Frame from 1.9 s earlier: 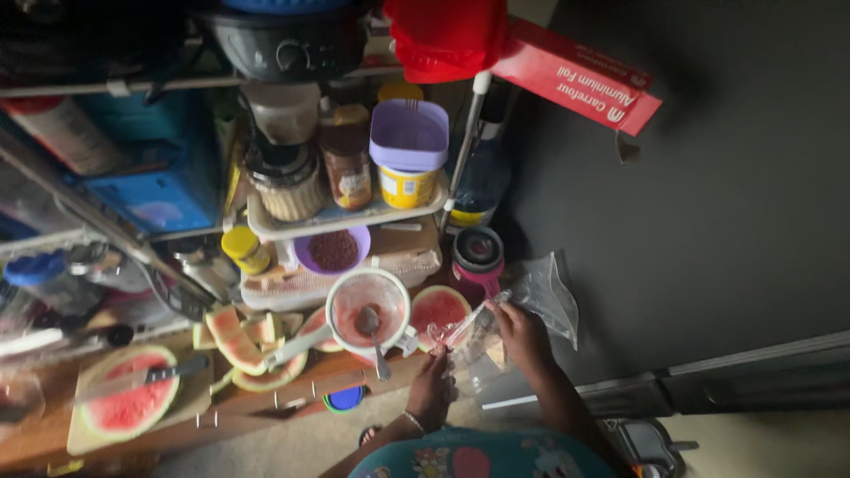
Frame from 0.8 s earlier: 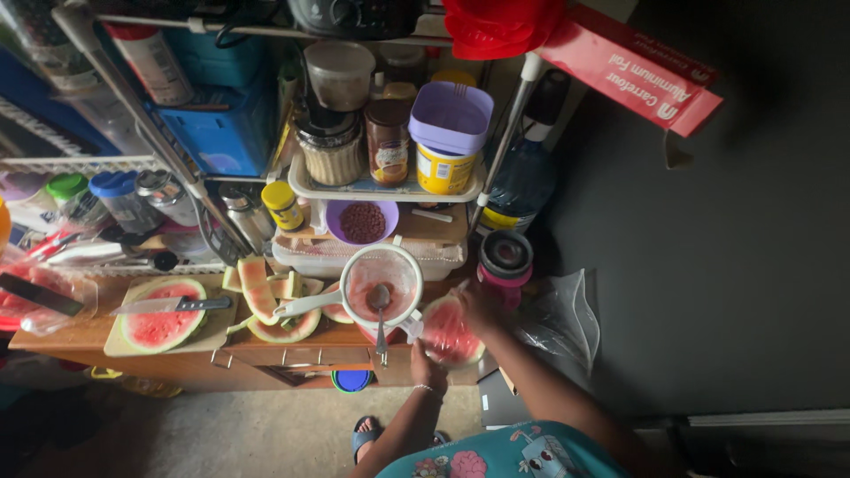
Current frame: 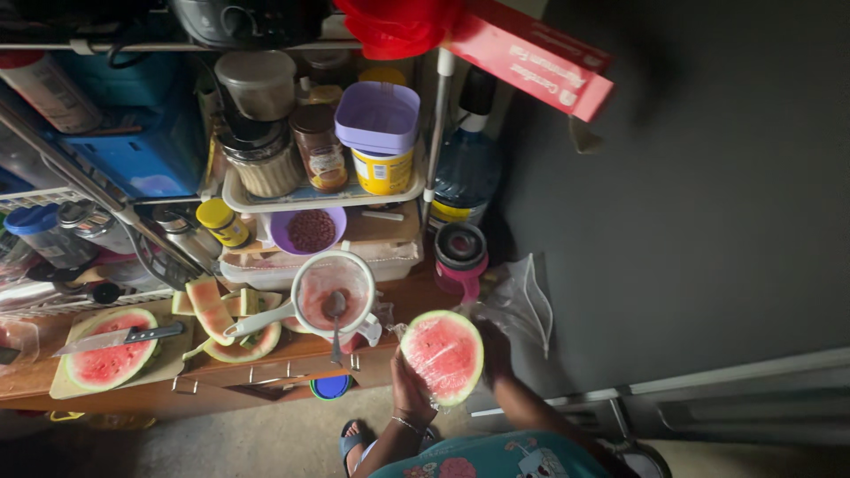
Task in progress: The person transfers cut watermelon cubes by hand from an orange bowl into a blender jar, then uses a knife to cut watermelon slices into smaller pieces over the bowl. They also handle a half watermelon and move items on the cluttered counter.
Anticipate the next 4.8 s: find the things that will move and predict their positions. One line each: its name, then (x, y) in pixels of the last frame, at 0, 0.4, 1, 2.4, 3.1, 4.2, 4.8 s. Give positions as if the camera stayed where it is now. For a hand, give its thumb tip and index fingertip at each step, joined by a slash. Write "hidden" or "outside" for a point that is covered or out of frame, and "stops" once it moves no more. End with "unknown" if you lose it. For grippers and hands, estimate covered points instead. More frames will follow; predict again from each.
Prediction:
watermelon half: (441, 356) (460, 337) (472, 359) (422, 345) (433, 350) (446, 346) (445, 363)
clear plastic wrap: (438, 358) (458, 339) (460, 365) (429, 345) (432, 349) (446, 346) (445, 363)
left hand: (396, 350)/(422, 332) (408, 341)/(432, 321) (408, 335)/(393, 320) (361, 357)/(399, 320) (354, 346)/(410, 319) (390, 334)/(403, 309) (405, 371)/(419, 371)
right hand: (482, 319)/(468, 316) (505, 324)/(472, 317) (517, 327)/(477, 325) (493, 306)/(486, 306) (498, 301)/(442, 304) (491, 322)/(471, 312) (481, 347)/(457, 344)

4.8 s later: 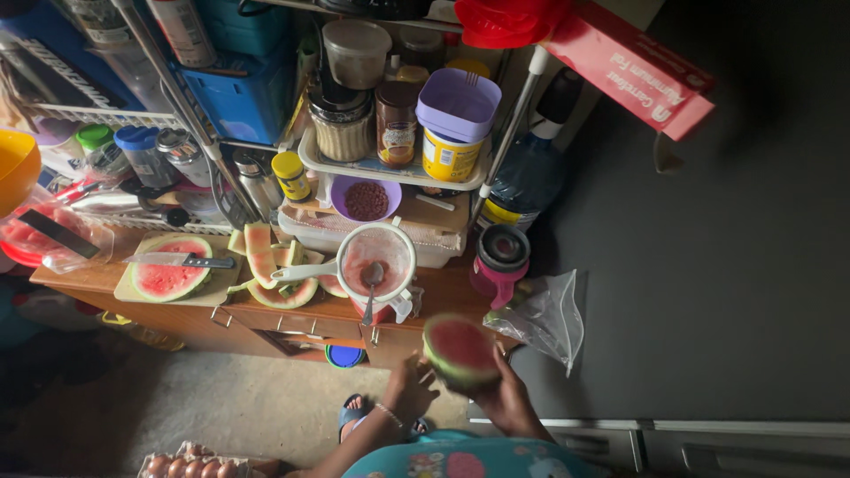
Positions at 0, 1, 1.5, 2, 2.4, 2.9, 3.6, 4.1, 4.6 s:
watermelon half: (461, 352) (438, 286) (438, 286) hidden hidden hidden hidden hidden hidden
clear plastic wrap: (461, 352) (438, 286) (438, 286) hidden hidden hidden hidden hidden hidden
black-handled kitchen knife: (182, 260) (182, 260) (182, 260) (182, 260) (151, 262) (183, 275) (190, 275) (188, 282) (187, 273)
orange plastic bowl: (11, 170) (11, 170) (11, 170) (11, 170) (11, 170) (11, 170) (11, 170) (11, 170) outside
left hand: (418, 351)/(431, 354) (277, 313)/(283, 316) (184, 320)/(193, 317) (160, 303)/(103, 290) (150, 304)/(91, 275) (158, 308)/(95, 278) (160, 309)/(99, 274) (157, 317)/(118, 278) outside
right hand: (499, 345)/(475, 337) (466, 301)/(467, 299) (185, 316)/(188, 304) (192, 264)/(190, 254) (171, 265)/(172, 259) (207, 282)/(207, 281) (209, 285)/(220, 280) (201, 304)/(212, 299) (193, 313)/(214, 297)

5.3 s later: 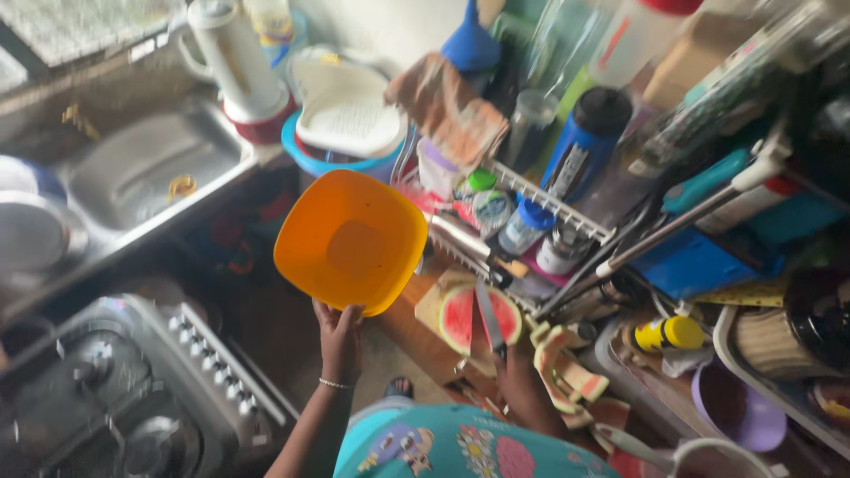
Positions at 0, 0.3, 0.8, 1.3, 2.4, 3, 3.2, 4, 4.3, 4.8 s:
black-handled kitchen knife: (491, 325) (512, 312) (493, 333) (510, 339) (576, 357) (620, 377) (643, 387) (622, 389) (573, 366) (509, 320)
orange plastic bowl: (351, 242) (395, 321) (282, 341) (393, 355) (490, 347) (536, 350) (549, 356) (539, 385) (502, 372) (453, 326)
watermelon slice with rind: (457, 319) (457, 319) (457, 319) (457, 319) hidden (462, 324) (469, 328) (448, 315) (433, 305) (428, 307)
left hand: (355, 308)/(330, 283) (361, 368)/(354, 340) (303, 395)/(271, 382) (352, 388)/(354, 368) (407, 274)/(395, 261) (477, 376)/(447, 312) (483, 362)/(453, 304) (437, 315)/(434, 324) (410, 305)/(423, 312) (407, 308)/(427, 299)
right hand: (493, 359)/(502, 341) (494, 354)/(509, 357) (480, 377)/(488, 373) (494, 380)/(509, 378) (539, 393)/(553, 396) (577, 407)/(595, 415) (591, 415)/(610, 427) (589, 432)/(606, 438) (554, 410)/(569, 410) (492, 357)/(503, 353)

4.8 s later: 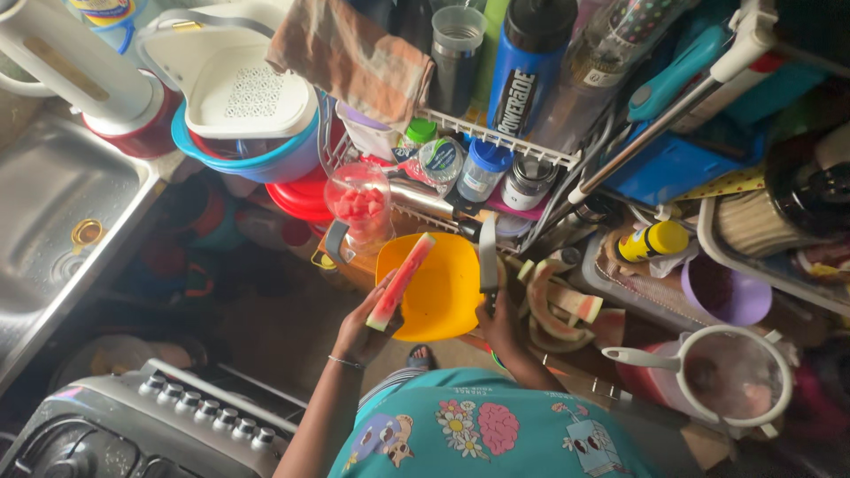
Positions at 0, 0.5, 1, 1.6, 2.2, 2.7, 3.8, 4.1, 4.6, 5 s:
black-handled kitchen knife: (487, 262) (451, 275) (457, 279) (447, 289) (437, 302) (460, 251) (450, 239) (445, 234) (420, 247) (408, 247)
watermelon slice with rind: (401, 280) (400, 269) (410, 280) (419, 275) (430, 264) (412, 288) stops
left hand: (379, 293)/(397, 274) (388, 285)/(399, 283) (385, 285)/(400, 280) (396, 279)/(409, 276) (405, 274)/(418, 271) (386, 291)/(401, 287) (395, 274)/(410, 263) stops
right hand: (480, 305)/(490, 297) (469, 304)/(476, 296) (469, 306)/(475, 296) (460, 313)/(468, 309) (447, 319)/(457, 316) (474, 281)/(478, 270) (447, 269)/(456, 251) (444, 269)/(445, 256) (434, 287)/(433, 288) (436, 281)/(437, 276)

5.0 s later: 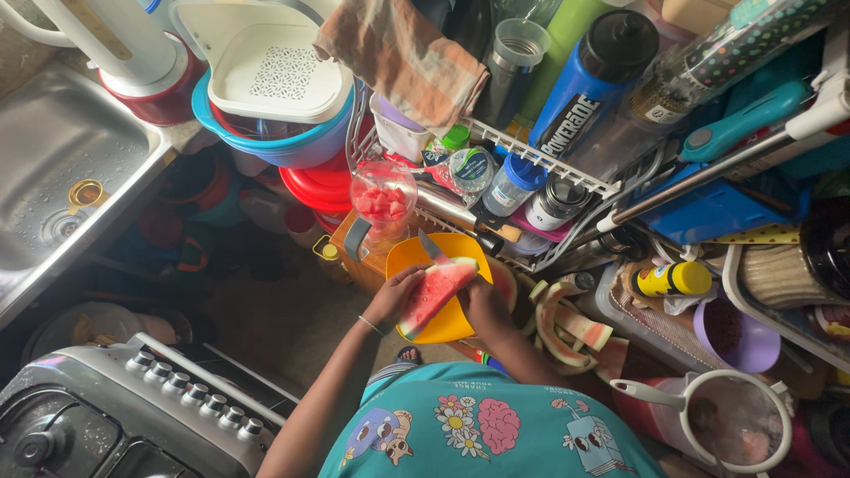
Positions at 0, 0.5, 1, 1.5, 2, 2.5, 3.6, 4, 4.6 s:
black-handled kitchen knife: (433, 250) (443, 261) (437, 262) (435, 265) (423, 265) (443, 265) (449, 257) (458, 250) (444, 245)
watermelon slice with rind: (436, 295) (436, 295) (430, 299) (422, 300) (415, 297) (429, 295) (431, 287) (435, 290) (441, 274)
left hand: (420, 273)/(433, 269) (423, 276)/(438, 277) (418, 280)/(430, 283) (414, 279)/(426, 284) (407, 271)/(418, 281) (421, 272)/(432, 277) (422, 269)/(440, 270) stops
right hand: (458, 288)/(459, 282) (447, 295)/(443, 299) (441, 295)/(437, 302) (437, 294)/(433, 303) (432, 298)/(431, 300) (444, 287)/(434, 285) (450, 285)/(449, 290) (458, 275)/(458, 280) (452, 279)/(448, 272)

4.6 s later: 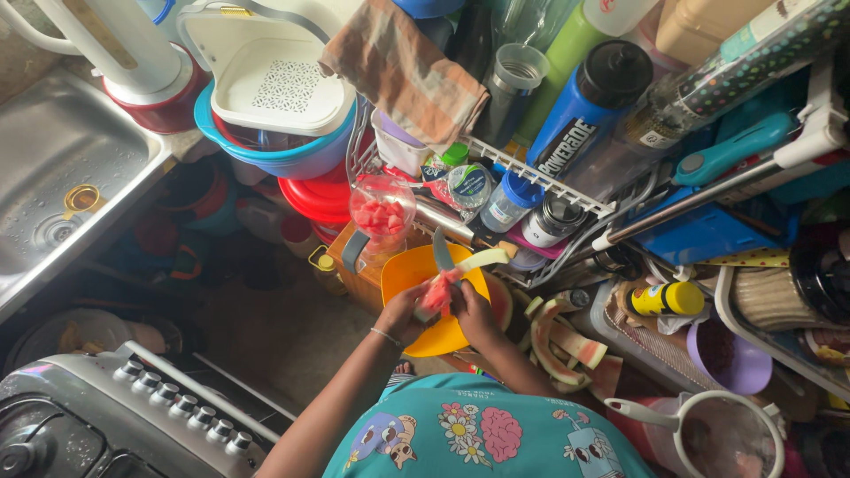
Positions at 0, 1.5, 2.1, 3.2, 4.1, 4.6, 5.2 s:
black-handled kitchen knife: (445, 260) (417, 302) (467, 285) (630, 345) (551, 312) (523, 307) (512, 318)
watermelon slice with rind: (441, 288) (448, 271) hidden (597, 333) (579, 326) stops
left hand: (426, 284)/(439, 281) (404, 274)/(436, 270) (423, 273)/(425, 270) (573, 383)/(576, 366) (507, 349)/(509, 347) (507, 355)/(485, 327) (487, 362)/(481, 351)
right hand: (452, 294)/(448, 287) (429, 320)/(429, 336) (467, 308)/(476, 282) (605, 364)/(625, 365) (547, 347)/(559, 337) (525, 332)/(529, 313) (513, 347)/(521, 332)

